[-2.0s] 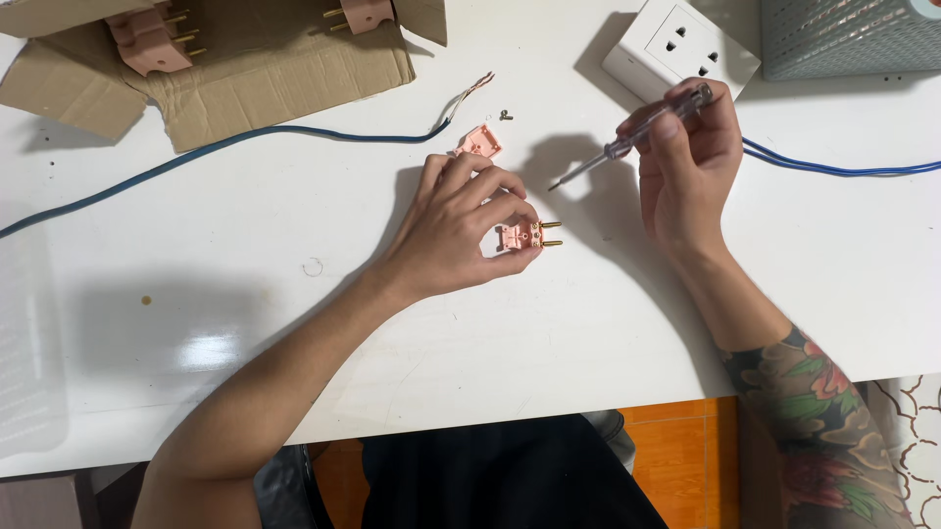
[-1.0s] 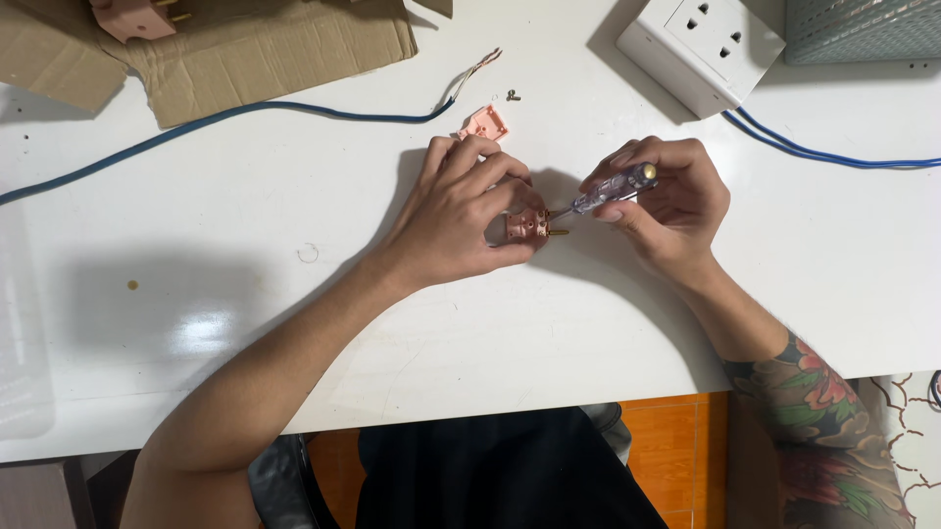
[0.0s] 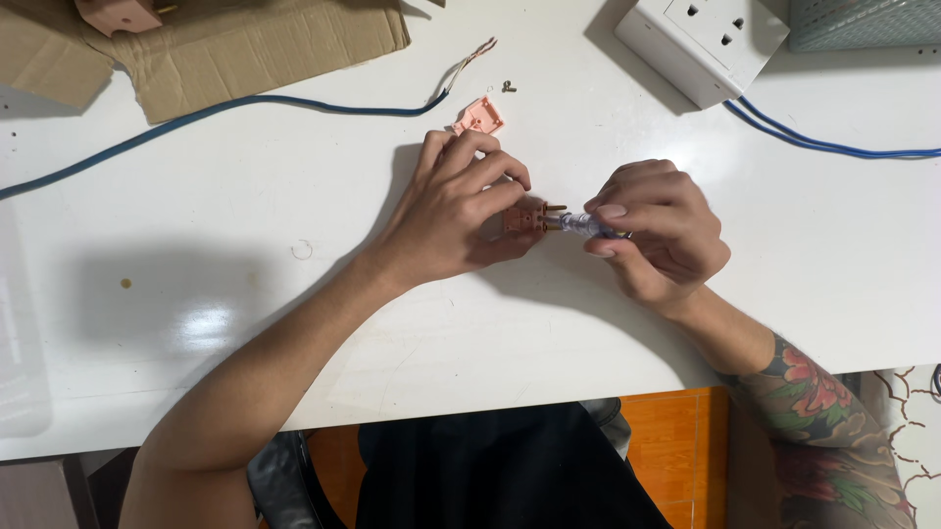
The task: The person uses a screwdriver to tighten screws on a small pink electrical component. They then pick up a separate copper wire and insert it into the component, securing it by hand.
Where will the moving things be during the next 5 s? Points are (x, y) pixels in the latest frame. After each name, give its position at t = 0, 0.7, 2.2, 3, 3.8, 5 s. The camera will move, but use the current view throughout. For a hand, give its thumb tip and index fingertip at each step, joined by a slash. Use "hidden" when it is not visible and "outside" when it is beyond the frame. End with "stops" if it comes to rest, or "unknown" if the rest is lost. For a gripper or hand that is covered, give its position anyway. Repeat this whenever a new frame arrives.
right hand: (594, 248)/(603, 220) (613, 221)/(614, 202) (635, 232)/(612, 202) (617, 236)/(613, 206) (647, 232)/(617, 182) (630, 228)/(622, 167)

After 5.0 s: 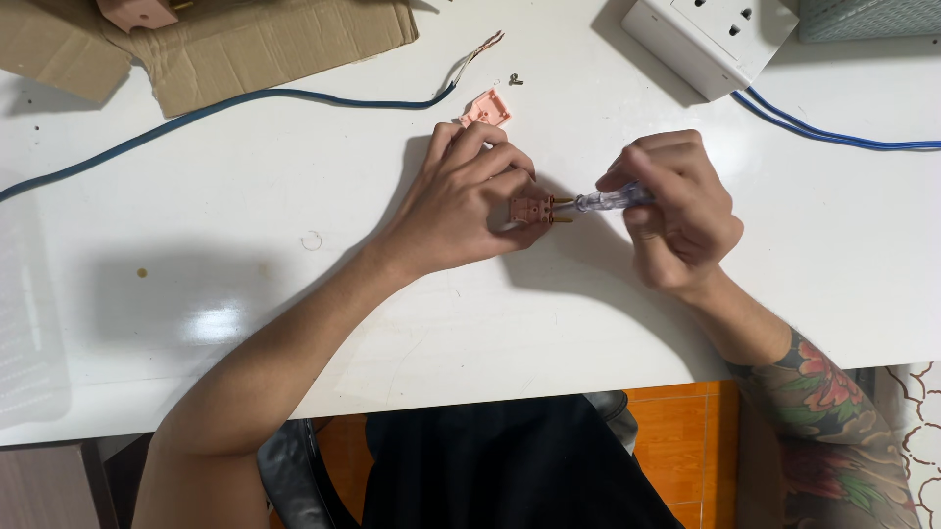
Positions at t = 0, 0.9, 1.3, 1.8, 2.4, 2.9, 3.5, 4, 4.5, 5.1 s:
clear-handled tester screwdriver: (595, 201) (593, 202) (603, 183) (612, 166) (601, 177) (615, 178) (603, 186) (583, 193) (618, 151) (679, 111)
small pink clamp piece: (544, 210) (544, 209) (545, 211) (546, 209) (545, 209) (545, 208) (544, 209) (546, 198) (575, 142) (577, 123)
left hand: (548, 222)/(517, 203) (550, 224)/(527, 198) (549, 220)/(528, 198) (545, 222)/(532, 196) (545, 223)/(524, 193) (553, 219)/(522, 191) (521, 226)/(541, 164) (533, 213)/(542, 161) (536, 213)/(541, 161) (537, 212)/(535, 168)
right hand: (635, 215)/(627, 154) (602, 213)/(611, 160) (621, 191)/(615, 156) (624, 171)/(665, 134) (604, 184)/(658, 147) (624, 181)/(688, 147) (563, 211)/(575, 184) (548, 211)/(555, 182) (576, 154)/(587, 133) (654, 90)/(649, 52)

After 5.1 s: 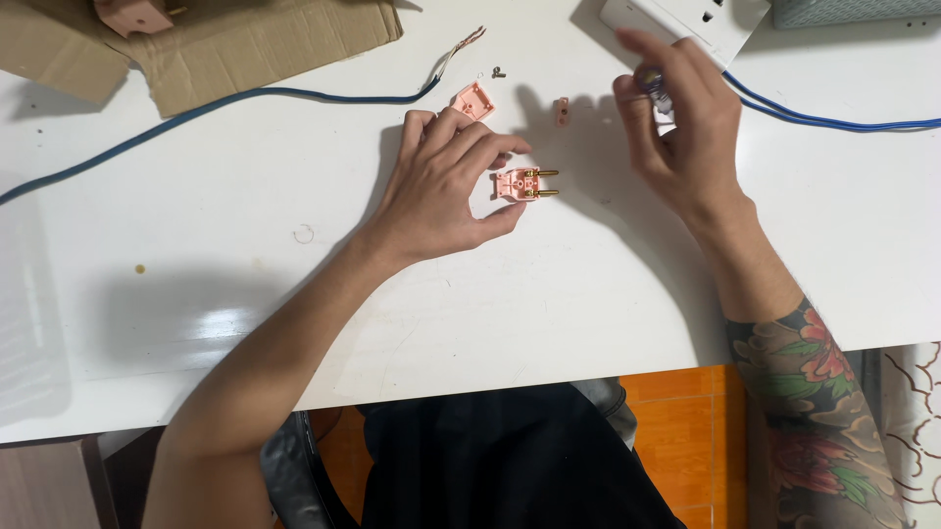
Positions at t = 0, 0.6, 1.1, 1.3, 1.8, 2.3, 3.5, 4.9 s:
clear-handled tester screwdriver: (657, 93) (634, 106) (619, 117) (616, 126) (606, 154) (598, 172) (623, 98) (578, 159)
brass plug pin: (545, 172) (538, 175) (538, 174) (537, 175) (532, 175) (535, 174) (530, 168) (519, 168)
left hand: (525, 199)/(521, 155) (517, 202)/(510, 170) (516, 197)/(515, 169) (516, 201)/(508, 173) (516, 203)/(497, 179) (515, 204)/(503, 174) (506, 189)/(503, 174) (516, 201)/(486, 192)
right hand: (632, 73)/(625, 37) (697, 61)/(653, 78) (658, 77)/(639, 94) (655, 95)/(635, 102) (646, 149)/(615, 146) (620, 166)/(600, 158) (663, 85)/(664, 40) (606, 169)/(624, 76)

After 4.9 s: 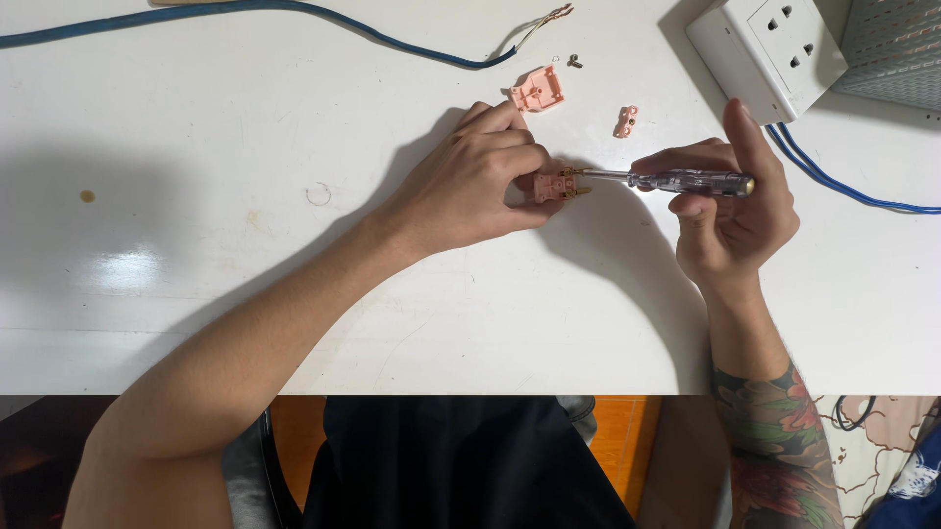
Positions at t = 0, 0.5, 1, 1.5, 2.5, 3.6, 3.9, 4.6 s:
clear-handled tester screwdriver: (662, 181) (659, 187) (660, 183) (663, 175) (648, 165) (651, 179) (654, 187) (647, 194)
left hand: (563, 205)/(532, 189) (565, 206)/(544, 183) (564, 205)/(546, 182) (564, 205)/(543, 182) (556, 187)/(544, 176) (552, 189)/(532, 173) (552, 192)/(536, 171) (551, 197)/(532, 179)
right hand: (692, 200)/(740, 106) (688, 209)/(734, 124) (687, 205)/(729, 136) (715, 188)/(766, 122) (738, 190)/(756, 135) (711, 190)/(764, 177) (717, 201)/(766, 186) (707, 206)/(757, 200)

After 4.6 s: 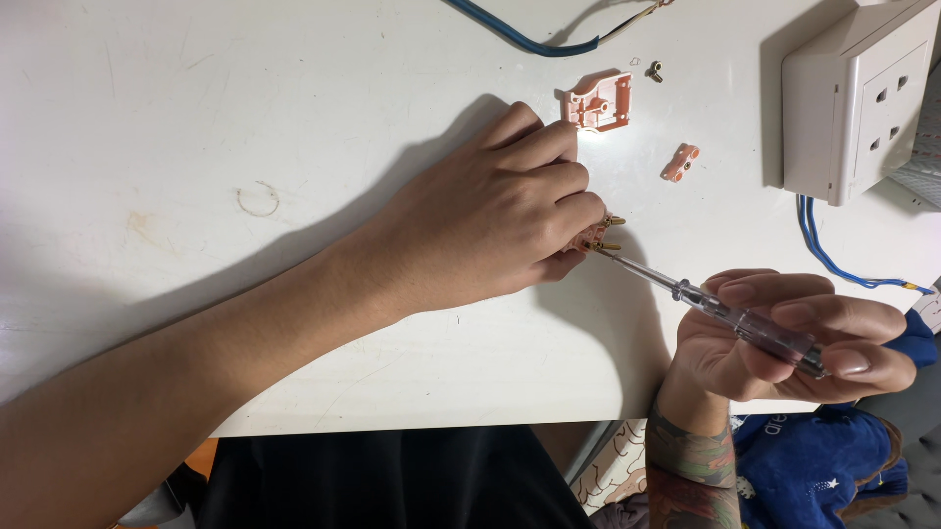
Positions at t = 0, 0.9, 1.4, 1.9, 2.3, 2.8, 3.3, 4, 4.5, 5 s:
clear-handled tester screwdriver: (712, 306) (716, 311) (718, 303) (690, 319) (866, 154) (785, 116) (822, 167) stops
pink plug body with brass prongs: (591, 235) (589, 237) (589, 237) (600, 253) (603, 247) (629, 249) stops
dark blue cable with stripped copper ends: (493, 25) (493, 25) (493, 25) (493, 25) (493, 25) outside outside outside outside outside
brass plug pin: (613, 222) (609, 222) (615, 223) (640, 252) (655, 248) (682, 257) (682, 257) (682, 257) (682, 257) hidden
left hand: (577, 246)/(563, 223) (596, 228)/(558, 227) (582, 253)/(578, 214) (597, 266)/(587, 234) (581, 255)/(598, 211) (548, 91)/(563, 52) (612, 38)/(612, 24) (630, 206)/(655, 190) (641, 258)/(631, 266) (637, 228)/(637, 212)
right hand: (777, 346)/(831, 354) (812, 352)/(853, 347) (792, 356)/(907, 340) (719, 357)/(712, 304) (868, 202)/(888, 196) (764, 155)/(822, 130) (610, 249)/(635, 213) (699, 205)/(672, 199) (688, 185)/(667, 185) (674, 261)/(698, 215)

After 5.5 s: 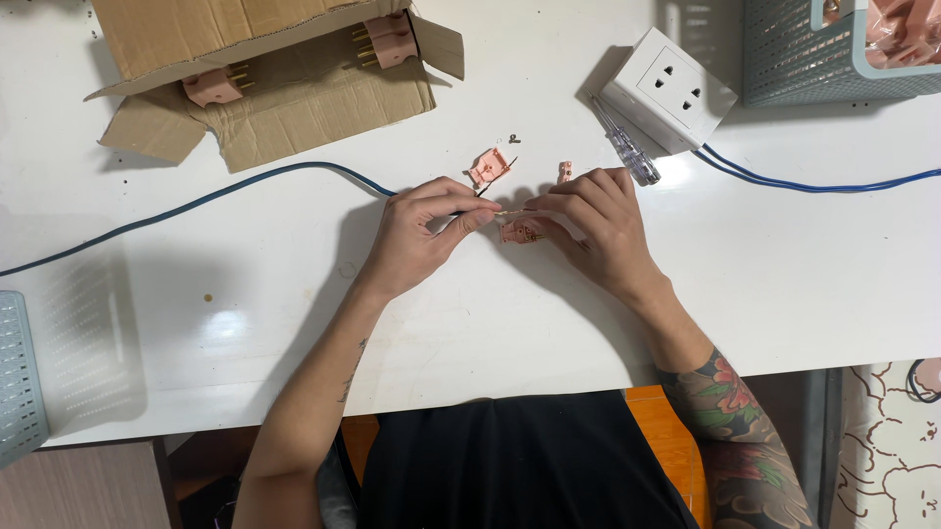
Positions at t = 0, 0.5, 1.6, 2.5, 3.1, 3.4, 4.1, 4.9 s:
dark blue cable with stripped copper ends: (257, 178) (259, 167) (261, 168) (239, 174) (235, 177) (243, 174) (248, 172) (241, 180)
left hand: (489, 213)/(498, 207) (485, 207)/(494, 202) (485, 207)/(495, 203) (502, 242)/(494, 239) (518, 238)/(514, 218) (516, 233)/(512, 236) (503, 224)/(491, 218) (504, 231)/(502, 233)
right hand: (527, 215)/(531, 202) (527, 223)/(532, 217) (534, 215)/(540, 213) (532, 222)/(531, 213) (536, 225)/(532, 218) (542, 231)/(534, 225) (551, 207)/(550, 203) (537, 216)/(535, 211)

